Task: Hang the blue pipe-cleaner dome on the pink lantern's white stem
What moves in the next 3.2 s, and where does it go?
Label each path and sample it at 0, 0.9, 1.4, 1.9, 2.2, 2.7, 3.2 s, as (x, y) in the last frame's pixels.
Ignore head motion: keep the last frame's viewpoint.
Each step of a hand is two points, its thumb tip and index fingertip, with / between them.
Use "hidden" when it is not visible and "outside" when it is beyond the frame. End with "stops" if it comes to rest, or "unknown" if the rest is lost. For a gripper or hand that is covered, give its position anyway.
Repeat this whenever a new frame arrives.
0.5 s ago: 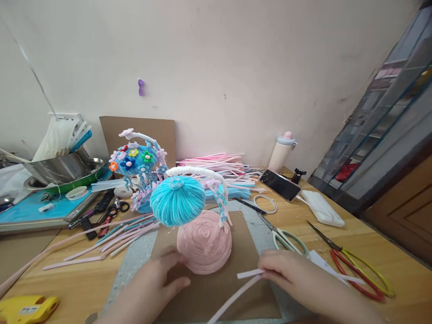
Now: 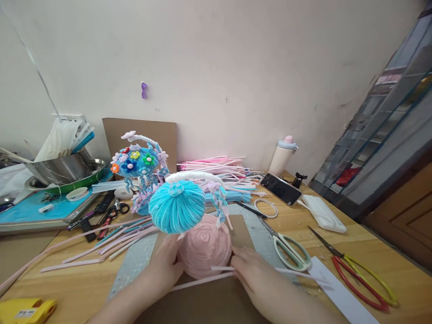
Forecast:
pale pink pipe cleaner: (219, 277) (221, 245) (232, 265) (231, 279) (224, 264) stops
pale pink pipe cleaner: (270, 271) (246, 234) (270, 237) stops
left hand: (175, 263)/(191, 234) (183, 270)/(190, 265) (199, 281)/(196, 304) (206, 289)/(205, 308) (204, 286)/(199, 297) (203, 286)/(202, 298) (202, 296)/(201, 299)
right hand: (238, 268)/(219, 265) (233, 238)/(223, 242) (244, 230)/(236, 224) (211, 294)/(207, 299) (222, 266)/(216, 269) stops

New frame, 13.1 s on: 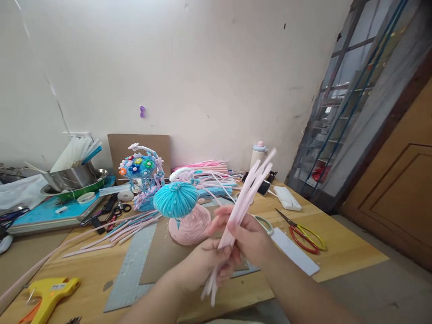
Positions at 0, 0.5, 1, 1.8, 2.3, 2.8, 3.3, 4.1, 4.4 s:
bunch of pale pink pipe cleaners: (236, 221) (232, 215) (239, 203) (246, 209) (244, 206) (251, 215) (249, 215) stops
left hand: (232, 246)/(236, 262) (217, 252)/(218, 243) (224, 249)/(227, 251) (208, 226)/(225, 222) (207, 227)/(217, 228) (223, 244)/(227, 244) (226, 248)/(230, 249) (225, 249)/(229, 250) (226, 252)/(229, 253)
right hand: (227, 222)/(215, 213) (222, 219)/(219, 222) (226, 205)/(226, 203) (225, 221)/(228, 217) (220, 227)/(224, 224) (230, 223)/(234, 221) (229, 227)/(233, 223) (223, 232)/(229, 230) (229, 226)/(233, 223)

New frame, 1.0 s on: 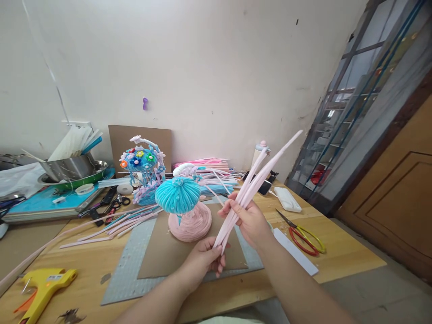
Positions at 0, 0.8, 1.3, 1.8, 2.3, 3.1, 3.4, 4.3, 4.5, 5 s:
bunch of pale pink pipe cleaners: (243, 200) (249, 206) (247, 204) (253, 213) (251, 213) (248, 214) (249, 213) (252, 212) (253, 211) (248, 212)
left hand: (225, 246)/(228, 248) (209, 222)/(226, 219) (208, 223)/(218, 225) (224, 241)/(228, 241) (227, 244)/(231, 246) (226, 246)/(230, 247) (227, 248)/(230, 250) (227, 242)/(228, 246) (229, 245)/(231, 247) (226, 241)/(227, 244)
right hand: (230, 201)/(229, 199) (228, 217)/(231, 214) (222, 223)/(226, 221) (231, 220)/(236, 218) (231, 224)/(235, 220) (225, 229)/(230, 227) (230, 223)/(235, 220) (233, 222)/(236, 219) (233, 222)/(237, 218) (228, 225)/(233, 224)

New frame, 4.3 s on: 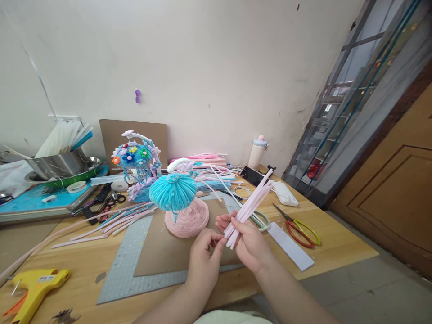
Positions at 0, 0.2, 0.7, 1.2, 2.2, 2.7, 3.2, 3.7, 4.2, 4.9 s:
bunch of pale pink pipe cleaners: (249, 208) (251, 207) (245, 208) (245, 202) (232, 235) (223, 251) (230, 230) (219, 212) (247, 200) (250, 200)
left hand: (225, 239)/(225, 243) (226, 242)/(228, 244) (223, 238)/(224, 241) (227, 232)/(225, 225) (256, 197)/(246, 219) (254, 213)/(243, 235) (254, 190)/(252, 182) (224, 162)/(224, 186) (221, 223)/(220, 218) (216, 233)/(217, 230)
right hand: (230, 218)/(234, 215) (230, 218)/(234, 215) (225, 222)/(230, 220) (235, 219)/(233, 226) (271, 220)/(239, 217) (427, 142)/outside (249, 204)/(250, 209) (210, 233)/(211, 237) (226, 211)/(235, 225) (223, 213)/(232, 228)

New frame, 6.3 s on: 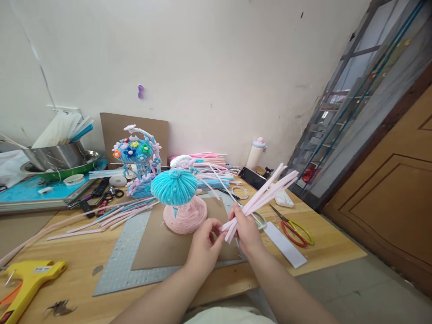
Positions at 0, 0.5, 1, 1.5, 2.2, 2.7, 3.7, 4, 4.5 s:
bunch of pale pink pipe cleaners: (257, 201) (255, 202) (255, 204) (256, 205) (253, 207) (248, 207) (245, 206) stops
left hand: (225, 233)/(224, 231) (224, 232)/(225, 231) (221, 229)/(223, 233) (224, 232)/(224, 230) (227, 228)/(226, 227) (232, 234)/(227, 232) (235, 239)/(232, 234) (237, 241)/(231, 237) (236, 242)/(228, 232)

